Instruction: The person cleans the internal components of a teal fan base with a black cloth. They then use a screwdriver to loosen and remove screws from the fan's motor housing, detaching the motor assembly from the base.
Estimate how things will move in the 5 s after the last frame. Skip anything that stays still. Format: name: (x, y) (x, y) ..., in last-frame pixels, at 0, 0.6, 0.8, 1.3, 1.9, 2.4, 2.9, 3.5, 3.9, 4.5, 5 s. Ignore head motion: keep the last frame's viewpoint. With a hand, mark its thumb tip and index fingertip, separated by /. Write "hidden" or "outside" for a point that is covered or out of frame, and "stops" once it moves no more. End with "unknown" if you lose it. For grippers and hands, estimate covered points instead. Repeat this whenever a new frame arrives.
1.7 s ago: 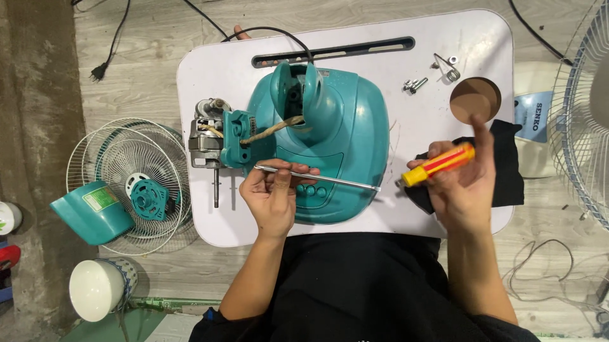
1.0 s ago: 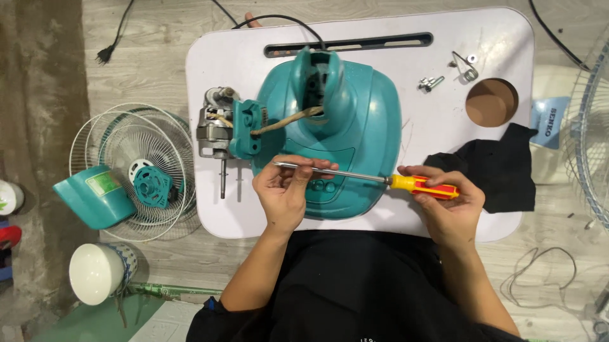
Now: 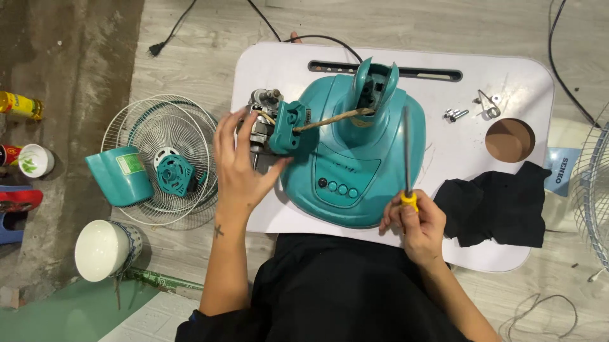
red and yellow screwdriver: (409, 198) (402, 197) (397, 192) (396, 190) (499, 219) (484, 236) (480, 237) (451, 221) (412, 200) (462, 213) (523, 215)
metal fan motor: (263, 123) (265, 113) (256, 121) (235, 213) (413, 257) (447, 234) (437, 230) (413, 217) (375, 194) (382, 182) (387, 179)
teal motor mounting bracket: (288, 127) (280, 116) (272, 116) (258, 190) (393, 215) (428, 205) (420, 198) (393, 186) (363, 160) (364, 152) (366, 150)
teal fan base: (354, 148) (354, 148) (354, 148) (354, 148) (354, 148) (354, 148) (354, 148) (358, 131) (324, 116) stops
left hand: (289, 154)/(255, 111) (273, 139)/(266, 94) (274, 139)/(268, 100) (255, 229)/(250, 200) (421, 266)/(412, 224) (453, 245)/(441, 196) (408, 248)/(406, 176) (376, 124)/(348, 71) (329, 101)/(301, 56) (355, 177)/(347, 124) (375, 180)/(360, 114)
right hand: (407, 205)/(391, 204) (404, 207)/(385, 198) (398, 201)/(380, 194) (396, 198)/(379, 194) (475, 220)/(477, 227) (425, 266)/(462, 240) (417, 256)/(460, 239) (404, 250)/(438, 181) (366, 225)/(405, 160) (449, 220)/(455, 203) (516, 228)/(575, 224)

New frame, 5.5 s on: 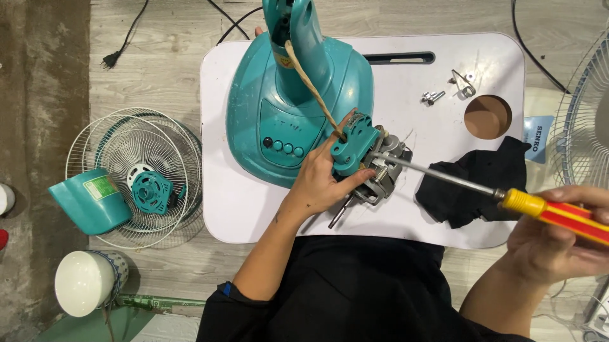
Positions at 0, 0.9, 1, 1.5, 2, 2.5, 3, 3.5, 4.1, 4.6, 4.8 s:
red and yellow screwdriver: (523, 202) (500, 205) (498, 209) (489, 206) (489, 209) (498, 205) (499, 201) (496, 202) (480, 203) (456, 192) (454, 192)
metal fan motor: (383, 172) (391, 157) (392, 156) (395, 157) (395, 156) (395, 155) (396, 156) (397, 156) (399, 152) (394, 167) (393, 177)
teal motor mounting bracket: (355, 144) (362, 131) (363, 130) (362, 130) (363, 129) (363, 130) (362, 132) (363, 132) (363, 131) (367, 129) (370, 130)
left hand: (374, 172)/(352, 112) (380, 160)/(358, 126) (381, 161)/(349, 119) (381, 160)/(352, 122) (381, 160)/(352, 123) (381, 160)/(351, 120) (380, 161)/(350, 121) (381, 162)/(351, 123) (373, 166)/(326, 124) (363, 161)/(362, 146) (365, 158)/(370, 148)
right hand: (566, 234)/(597, 213) (547, 247)/(597, 219) (542, 262)/outside (534, 248)/outside (522, 234)/outside (553, 256)/outside (528, 243)/outside (424, 189)/(435, 180) (413, 191)/(438, 189) (417, 175)/(414, 164) (413, 178)/(420, 154)

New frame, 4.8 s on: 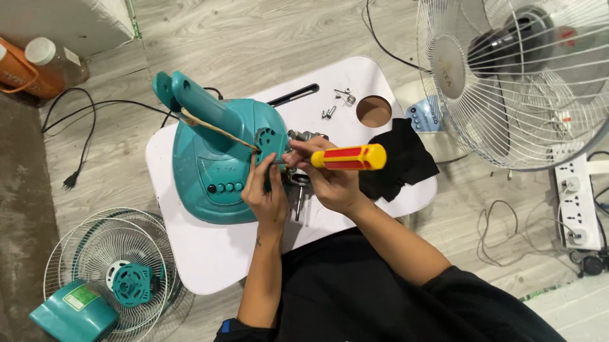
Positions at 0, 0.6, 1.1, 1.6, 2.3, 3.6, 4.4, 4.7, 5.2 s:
red and yellow screwdriver: (326, 159) (327, 149) (320, 152) (308, 164) (319, 150) (327, 171) (332, 170) (338, 161) (327, 152)
metal fan motor: (302, 171) (300, 172) (300, 170) (298, 179) (297, 172) (299, 159) (295, 148) (292, 148) (297, 159)
right hand: (298, 161)/(290, 142) (288, 163)/(301, 157) (288, 162)/(286, 158) (281, 169)/(283, 163) (283, 161)/(275, 150) (276, 167)/(284, 168) (281, 158)/(277, 166) (286, 163)/(282, 146) (312, 168)/(339, 119)

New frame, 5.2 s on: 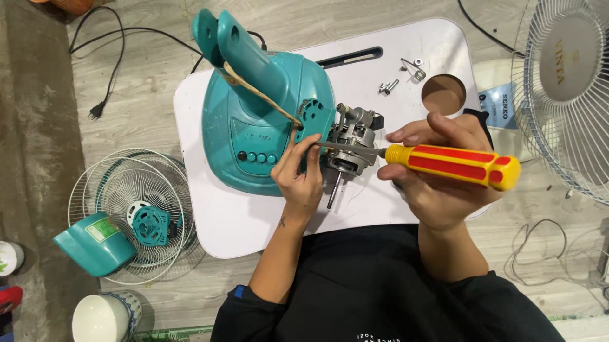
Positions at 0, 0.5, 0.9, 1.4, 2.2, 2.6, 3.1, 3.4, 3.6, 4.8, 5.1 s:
red and yellow screwdriver: (405, 156) (403, 156) (413, 142) (418, 140) (419, 144) (416, 149) (426, 136) (429, 129) (467, 111) (472, 85) (439, 128)
metal fan motor: (350, 144) (354, 144) (356, 143) (355, 142) (353, 142) (353, 142) (356, 140) (356, 139) (354, 140) (362, 139) (361, 142)
right hand: (379, 172)/(435, 117) (403, 175)/(493, 170) (443, 159)/(507, 143) (487, 157)/(527, 124) (490, 165)/(549, 133) (486, 171)/(571, 138) (488, 147)/(563, 105) (487, 137)/(562, 114) (533, 113)/(600, 88) (519, 89)/(573, 76) (487, 133)/(549, 118)

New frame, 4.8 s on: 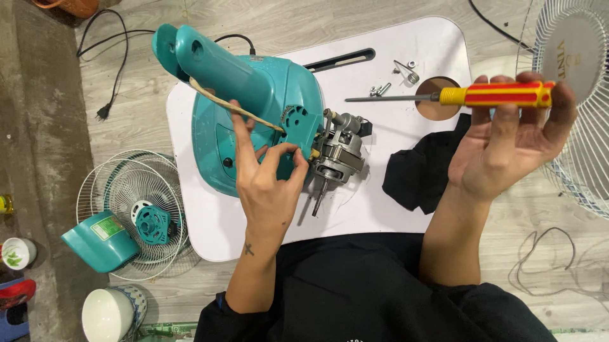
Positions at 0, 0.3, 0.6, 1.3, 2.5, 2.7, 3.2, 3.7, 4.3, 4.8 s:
red and yellow screwdriver: (455, 96) (418, 141) (415, 146) (419, 138) (388, 181) (393, 172) (388, 177) (401, 164) (462, 123) (501, 97)
left hand: (292, 148)/(296, 152) (296, 159)/(298, 149) (292, 159)/(292, 147) (292, 161)/(292, 149) (289, 159)/(293, 151) (289, 159)/(294, 150) (289, 159)/(293, 151) (289, 157)/(291, 151) (293, 154)/(293, 149) (336, 159)/(357, 143)
right hand: (506, 100)/(561, 89) (470, 148)/(531, 136) (469, 152)/(531, 141) (474, 144)/(533, 128) (441, 218)/(504, 204) (479, 207)/(511, 184) (431, 215)/(503, 196) (458, 180)/(528, 184) (527, 129)/(586, 116) (549, 114)/outside

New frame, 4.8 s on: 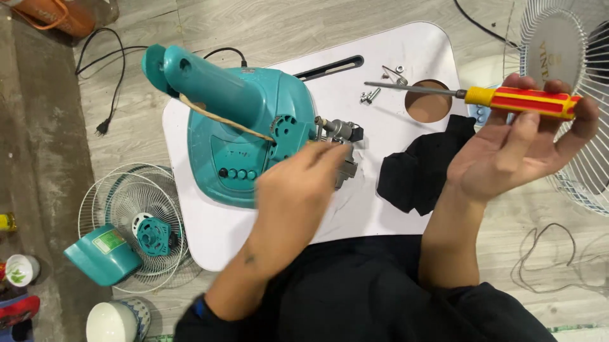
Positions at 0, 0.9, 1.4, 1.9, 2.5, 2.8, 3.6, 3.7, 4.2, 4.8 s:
red and yellow screwdriver: (481, 96) (511, 111) (449, 141) (392, 154) (387, 157) (389, 150) (409, 141) (410, 144) (413, 155) (408, 145)
teal motor mounting bracket: (288, 137) (288, 137) (288, 137) (288, 137) (272, 134) (298, 149) stops
left hand: (326, 162)/(345, 146) (360, 82)/(374, 65) (256, 159)/(222, 137) (285, 134)/(267, 100) (266, 132)/(245, 105) (250, 174)/(212, 161) (391, 234)/(408, 217) (375, 170)/(379, 164) (372, 69)/(389, 53) (292, 158)/(287, 177)
right hand: (529, 110)/(583, 104) (550, 128)/(599, 127) (507, 136)/(562, 121) (437, 158)/(443, 155) (430, 155)/(436, 155) (426, 149)/(439, 146) (448, 133)/(462, 131) (450, 134)/(464, 132) (452, 147)/(462, 141) (449, 133)/(507, 95)

